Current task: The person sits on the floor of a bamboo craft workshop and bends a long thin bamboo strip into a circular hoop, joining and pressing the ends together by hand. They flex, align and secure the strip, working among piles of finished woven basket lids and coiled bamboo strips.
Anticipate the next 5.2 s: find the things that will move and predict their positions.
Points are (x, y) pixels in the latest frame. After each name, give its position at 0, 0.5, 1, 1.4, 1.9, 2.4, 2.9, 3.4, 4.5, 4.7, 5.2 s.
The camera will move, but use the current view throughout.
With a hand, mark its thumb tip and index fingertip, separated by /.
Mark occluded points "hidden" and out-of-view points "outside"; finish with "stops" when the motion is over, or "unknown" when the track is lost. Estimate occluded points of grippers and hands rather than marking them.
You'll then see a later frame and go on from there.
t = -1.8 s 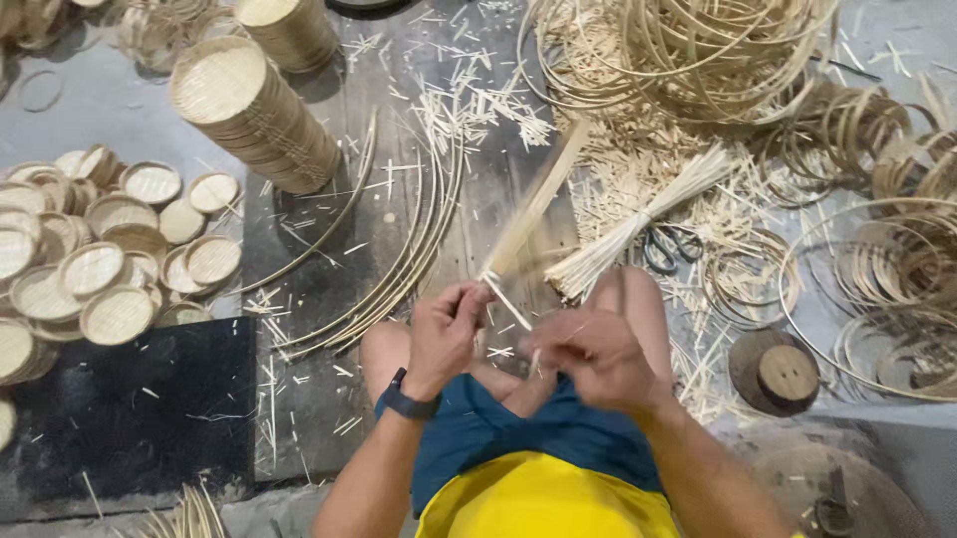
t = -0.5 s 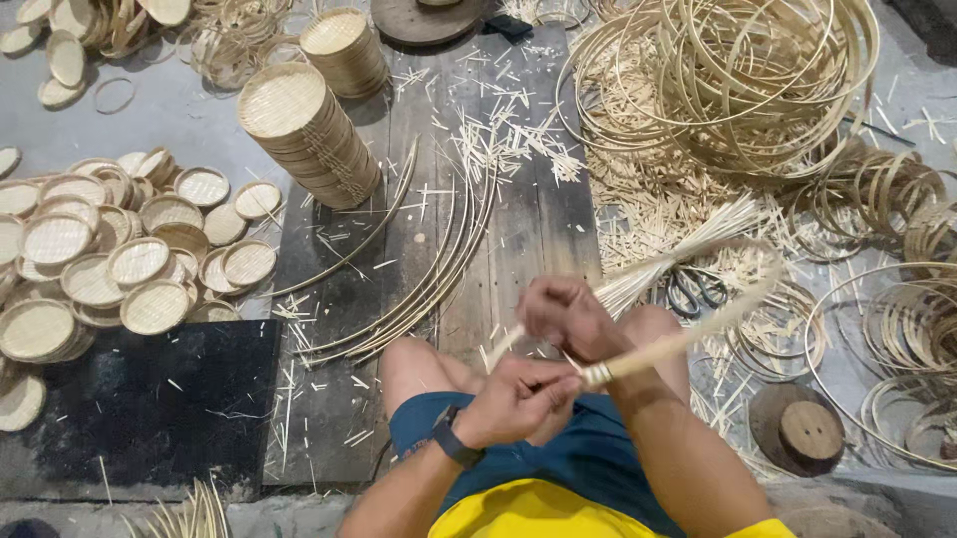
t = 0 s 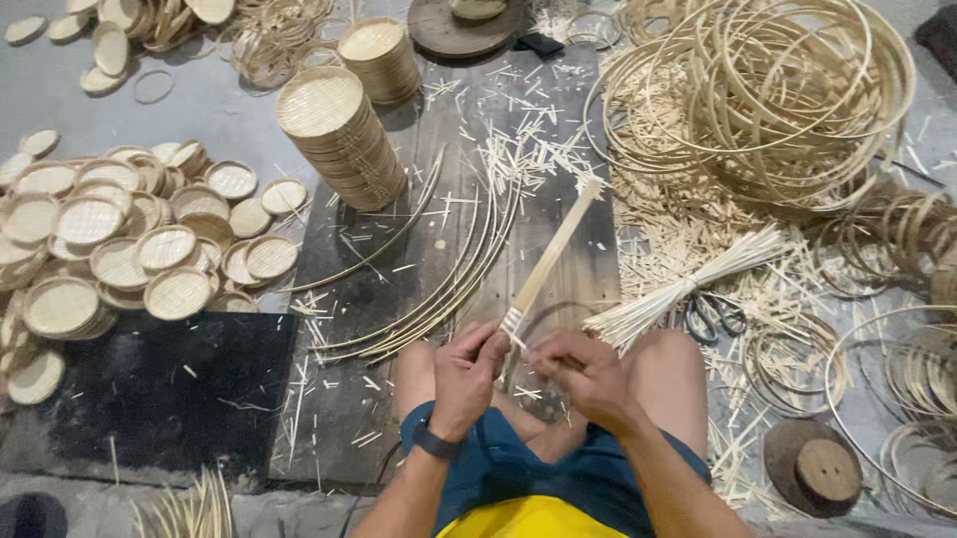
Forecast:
bamboo hoop: (550, 257) (498, 288) (490, 433) (566, 473) (429, 384) (399, 382) (401, 391) (395, 378) (445, 243) (575, 196) (688, 430)
thin pale binding strip: (516, 338) (428, 349) (477, 367) (503, 350) (524, 356) (554, 337) (547, 353) (549, 366) hidden hidden hidden
left hand: (509, 342)/(511, 326) (428, 362)/(416, 339) (487, 367)/(488, 373) (511, 365)/(513, 352) (521, 332)/(521, 340) (559, 325)/(565, 321) (556, 323)/(548, 336) (558, 336)/(545, 352) (575, 370)/(565, 374) (535, 335)/(519, 330) (540, 344)/(547, 349)
right hand: (538, 363)/(528, 354) (414, 347)/(401, 340) (475, 364)/(475, 364) (503, 339)/(507, 334) (535, 337)/(525, 329) (553, 335)/(561, 332) (551, 351)/(555, 346) (546, 364)/(553, 358) (579, 371)/(572, 359) (556, 336)/(555, 322) (586, 351)/(592, 336)

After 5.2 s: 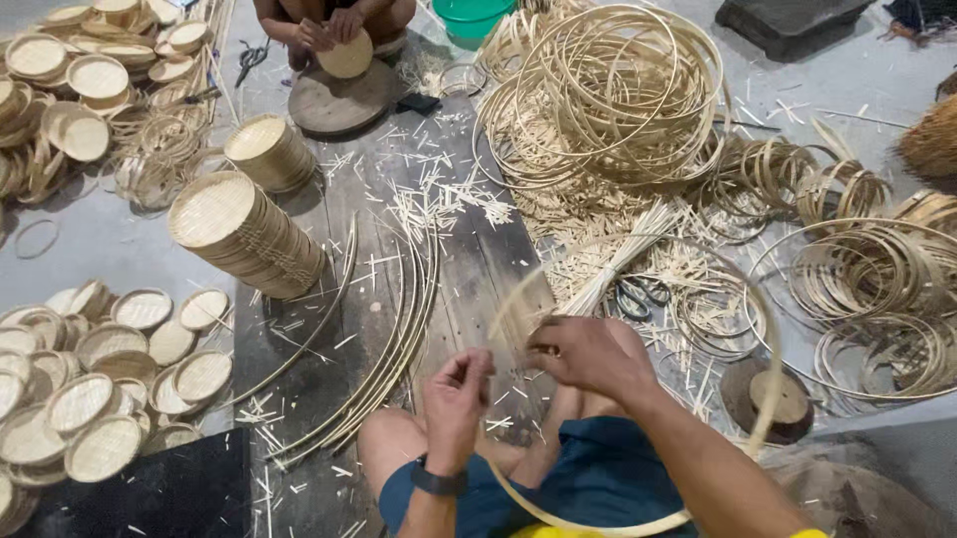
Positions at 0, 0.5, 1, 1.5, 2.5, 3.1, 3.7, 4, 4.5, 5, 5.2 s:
bamboo hoop: (631, 386) (656, 392) (649, 405) (496, 289) (637, 376) (620, 381) (562, 329) (505, 279) (517, 321) (655, 84) hidden
left hand: (484, 356)/(492, 359) (476, 323)/(510, 363) (472, 301)/(503, 347) (343, 311)/(372, 316) (487, 313)/(513, 344) (457, 276)/(497, 331) (413, 288)/(418, 329) (345, 291)/(367, 317) (363, 295)/(386, 315) (403, 343)/(412, 348) (395, 353)/(391, 355)
right hand: (523, 347)/(525, 332) (511, 361)/(527, 323) (506, 343)/(511, 326) (631, 251)/(607, 254) (520, 323)/(559, 289) (491, 327)/(524, 298) (621, 188)/(634, 219) (679, 213)/(636, 242) (639, 250)/(617, 264) (709, 180)/(686, 199) (637, 255)/(629, 271)

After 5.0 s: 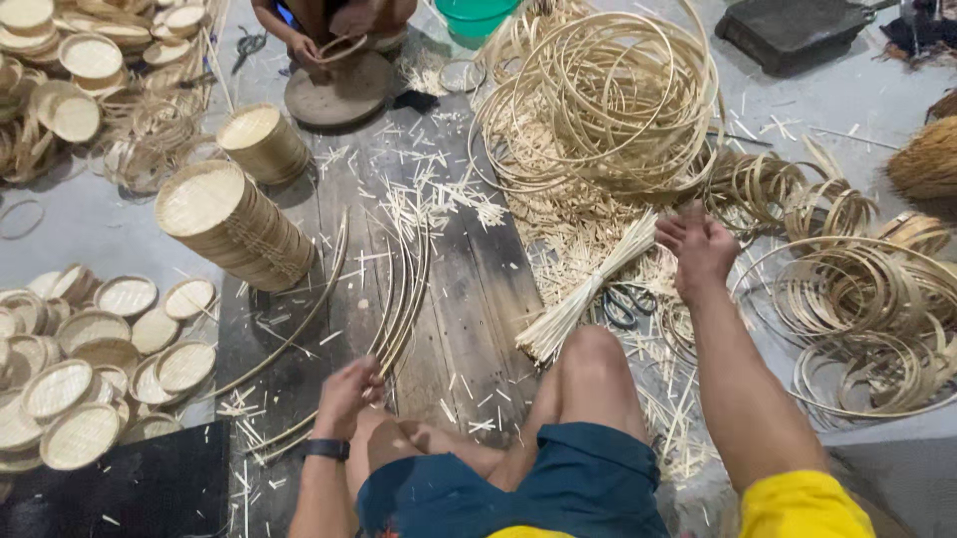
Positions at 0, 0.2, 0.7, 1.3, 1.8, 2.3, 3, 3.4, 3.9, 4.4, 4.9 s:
long curved bamboo strip: hidden hidden (381, 331) (338, 305) (422, 280) (516, 284) (491, 293) (446, 229) (448, 230) (499, 234) (549, 287)
long curved bamboo strip: (311, 320) (311, 320) (311, 320) (311, 320) (311, 320) (311, 320) (301, 300) (340, 239) (422, 279) (416, 245) (356, 308)
left hand: (377, 344)/(387, 350) (370, 354)/(367, 355) (342, 394)/(333, 383) (315, 348)/(317, 349) (414, 356)/(414, 341) (311, 360)/(287, 339) (261, 334)/(257, 325) (327, 311)/(333, 302) (426, 321)/(433, 314) (424, 327)/(431, 318) (331, 345)/(331, 339)
right hand: (685, 195)/(663, 213) (613, 266)/(606, 282) (558, 346)/(563, 342) (539, 345)/(546, 343) (462, 351)/(462, 362) (540, 369)/(532, 377) (519, 375)/(509, 380) (468, 330)/(462, 332) (467, 316)/(459, 332) (509, 332)/(498, 336) (570, 369)/(557, 375)

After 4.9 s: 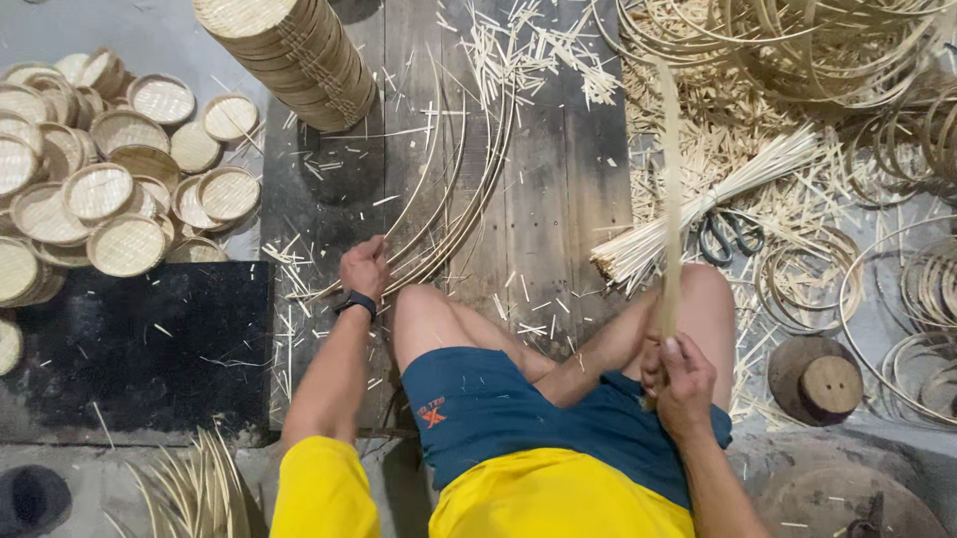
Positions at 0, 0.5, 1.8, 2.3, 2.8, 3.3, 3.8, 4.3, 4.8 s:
long curved bamboo strip: (673, 224) (650, 215) (656, 216) (649, 123) (593, 165) (632, 151) (792, 117) (923, 118) outside
long curved bamboo strip: hidden hidden (451, 181) (447, 112) (522, 166) (512, 126) (609, 157) (725, 268) (723, 276)
left hand: (387, 229)/(388, 220) (440, 231)/(437, 228) (432, 207)/(432, 206) (447, 205)/(460, 199) (525, 225)/(536, 204) (511, 163)/(525, 131) (593, 184)/(599, 133) (691, 265)/(707, 226) (704, 267)/(726, 235)
right hand: (667, 331)/(647, 330) (649, 300)/(630, 298) (655, 303)/(636, 300) (651, 274)/(629, 285) (582, 270)/(567, 262) (606, 288)/(591, 277) (701, 259)/(690, 236) (860, 188)/(847, 149) (865, 197)/(858, 160)

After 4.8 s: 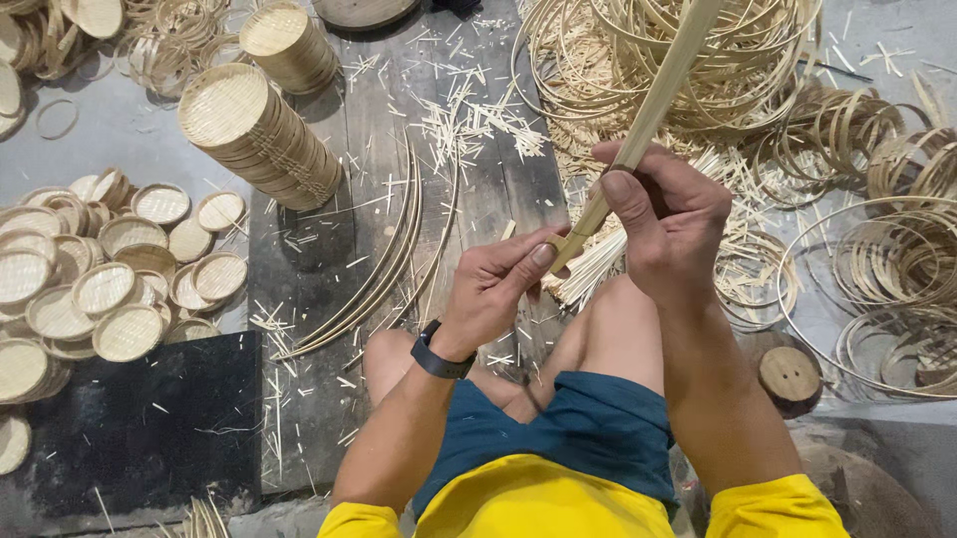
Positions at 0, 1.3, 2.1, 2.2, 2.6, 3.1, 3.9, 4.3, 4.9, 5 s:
long curved bamboo strip: (655, 105) (366, 120) (196, 169) (199, 179) (461, 109) (520, 66) outside outside (834, 42) (870, 31)
long curved bamboo strip: (553, 254) (450, 305) (424, 300) (429, 292) (442, 249) (476, 277) (495, 246) (462, 252) hidden hidden
thin pale binding strip: hidden hidden hidden (547, 222) (475, 259) (497, 260) (513, 197) (453, 132) (566, 137) (606, 29)
left hand: (546, 252)/(563, 226) (396, 239)/(416, 226) (310, 299)/(327, 281) (315, 292)/(332, 275) (445, 264)/(456, 250) (482, 274)/(494, 249) (520, 229)/(531, 213) (550, 216)/(566, 215) (577, 232)/(593, 225) (573, 227)/(590, 212)
right hand: (607, 176)/(605, 153) (588, 191)/(585, 182) (533, 250)/(523, 245) (512, 256)/(497, 247) (499, 266)/(490, 245) (507, 267)/(500, 251) (555, 172)/(558, 142) (524, 158)/(534, 152) (536, 150)/(532, 160) (510, 128)/(510, 143)

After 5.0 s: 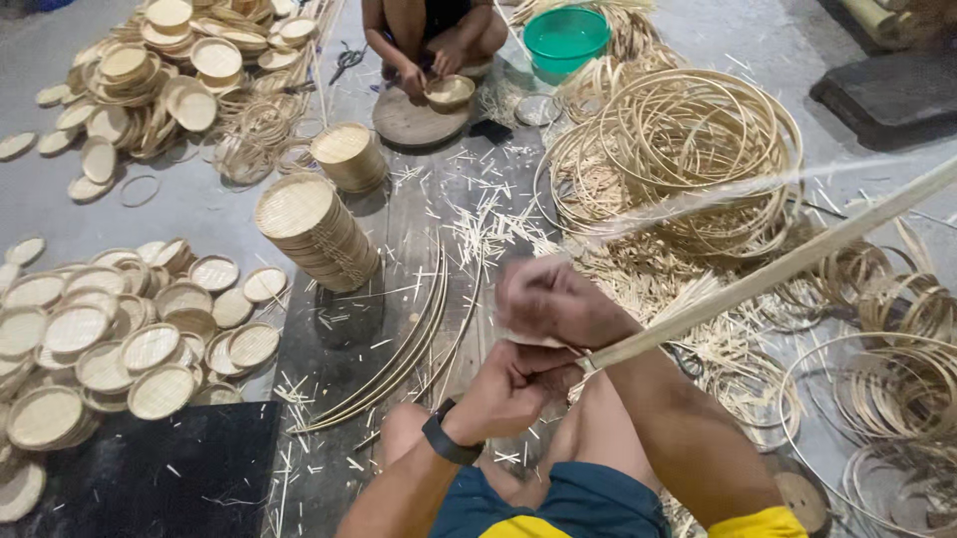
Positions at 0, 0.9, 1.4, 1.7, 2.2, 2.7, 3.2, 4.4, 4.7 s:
long curved bamboo strip: (792, 262) (655, 183) (661, 160) (701, 155) (751, 221) (722, 171) (781, 240) (440, 157) (240, 433)
long curved bamboo strip: hidden hidden (443, 343) hidden hidden hidden hidden (562, 286) (643, 204)
thin pale binding strip: (598, 236) (530, 292) (454, 249) (474, 346) (570, 250) (465, 345) (612, 215) (492, 264) (504, 309)
left hand: (571, 372)/(585, 361) (545, 319)/(557, 320) (538, 319)/(549, 310) (544, 322)/(550, 313) (571, 358)/(582, 352) (546, 323)/(554, 311) (564, 361)/(575, 354) (486, 299)/(475, 274) (500, 318)/(502, 315)
right hand: (523, 296)/(523, 306) (609, 305)/(603, 310) (558, 294)/(549, 292) (529, 319)/(526, 317) (558, 282)/(562, 305) (544, 328)/(540, 317) (531, 301)/(534, 317) (476, 275)/(469, 278) (512, 314)/(511, 313)

